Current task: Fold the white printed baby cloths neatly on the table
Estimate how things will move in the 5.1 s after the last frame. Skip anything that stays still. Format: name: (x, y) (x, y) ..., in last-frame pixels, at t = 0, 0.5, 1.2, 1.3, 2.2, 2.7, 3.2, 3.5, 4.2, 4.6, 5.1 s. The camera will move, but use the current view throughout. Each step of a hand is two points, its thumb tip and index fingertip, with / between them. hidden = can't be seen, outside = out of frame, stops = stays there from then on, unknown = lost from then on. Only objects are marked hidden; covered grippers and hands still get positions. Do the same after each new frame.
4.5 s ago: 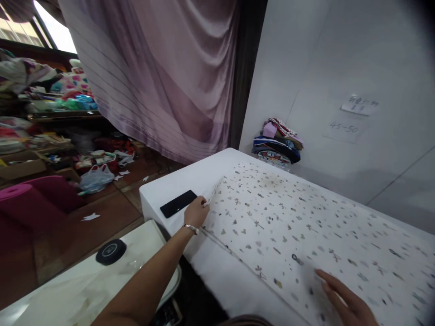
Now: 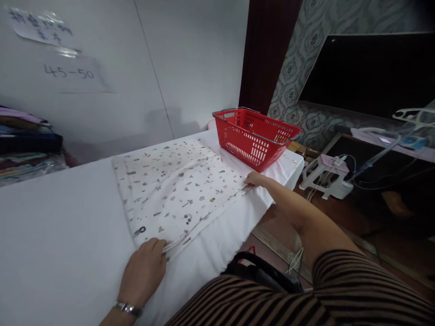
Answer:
white printed baby cloth: (175, 188) (177, 189) (179, 192) (179, 192) (183, 188) (152, 199) (115, 214) outside (92, 229) (89, 241) (106, 238)
left hand: (158, 255)/(167, 247) (157, 267)/(162, 263) (155, 267)/(151, 263) (155, 266)/(150, 261) (153, 263)/(151, 247) unknown
right hand: (245, 183)/(246, 185) (248, 185)/(247, 185) (248, 185)/(248, 184) (248, 185)/(247, 184) (249, 176)/(246, 171) (250, 152)/(247, 148) (168, 102)/(168, 100) outside (189, 198)/(189, 198) (195, 213)/(196, 213) (202, 219)/(201, 218)

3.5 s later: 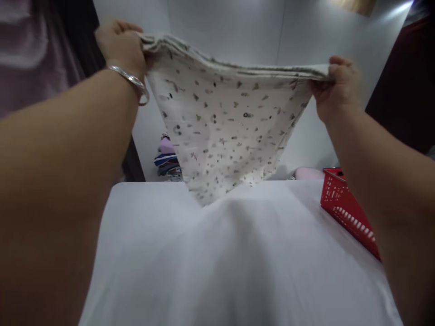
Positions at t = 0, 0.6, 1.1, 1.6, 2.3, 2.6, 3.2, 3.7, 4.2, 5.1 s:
white printed baby cloth: (228, 122) (220, 236) (218, 245) (222, 248) (222, 251) (218, 253) (213, 252) (214, 247) (207, 245) (203, 246)
left hand: (132, 47)/(144, 57) (151, 301)/(159, 292) outside outside outside outside (282, 289)/(280, 273) (258, 253)/(259, 254) (217, 251)/(213, 249) (221, 272)/(220, 274)
right hand: (325, 78)/(328, 68) (289, 256)/(287, 256) (297, 284)/(296, 283) (298, 296)/(295, 293) (297, 299)/(294, 297) (295, 294)/(291, 290) (281, 263)/(278, 246) (278, 251)/(272, 237) (257, 233)/(252, 230) (243, 223)/(236, 224)

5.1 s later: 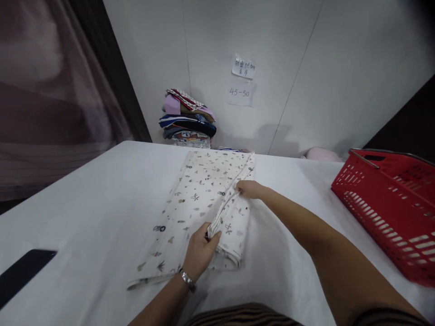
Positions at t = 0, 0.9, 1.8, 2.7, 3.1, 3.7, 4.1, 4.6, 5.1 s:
white printed baby cloth: (204, 208) (203, 208) (207, 205) (189, 227) (190, 225) (203, 221) (201, 223) (196, 222) (189, 220)
left hand: (219, 232)/(218, 234) (214, 234)/(215, 234) (198, 214)/(197, 219) (148, 233)/(152, 220) (202, 249)/(208, 240) (191, 236)/(185, 240) (189, 229)/(182, 233) (170, 231)/(163, 236) (166, 217)/(158, 224)
right hand: (245, 193)/(238, 193) (233, 189)/(228, 191) (253, 189)/(248, 190) (209, 246)/(209, 247) (206, 246)/(206, 247) (237, 237)/(231, 212) (228, 230)/(238, 206) (238, 225)/(238, 209) (233, 216)/(232, 212)

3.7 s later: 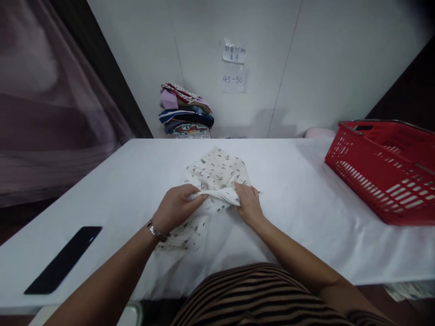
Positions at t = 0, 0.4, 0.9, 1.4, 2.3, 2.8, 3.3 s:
white printed baby cloth: (212, 190) (210, 192) (206, 192) (201, 192) (203, 207) stops
left hand: (205, 197)/(201, 202) (203, 190)/(198, 195) (190, 190)/(184, 197) (184, 183)/(179, 191) (170, 212)/(169, 222) (170, 212)/(167, 222) (169, 217)/(168, 225)
right hand: (241, 204)/(234, 184) (233, 200)/(240, 180) (241, 196)/(240, 184) (236, 191)/(236, 188) (239, 171)/(237, 168) (241, 184)/(239, 180) (242, 179)/(242, 177)

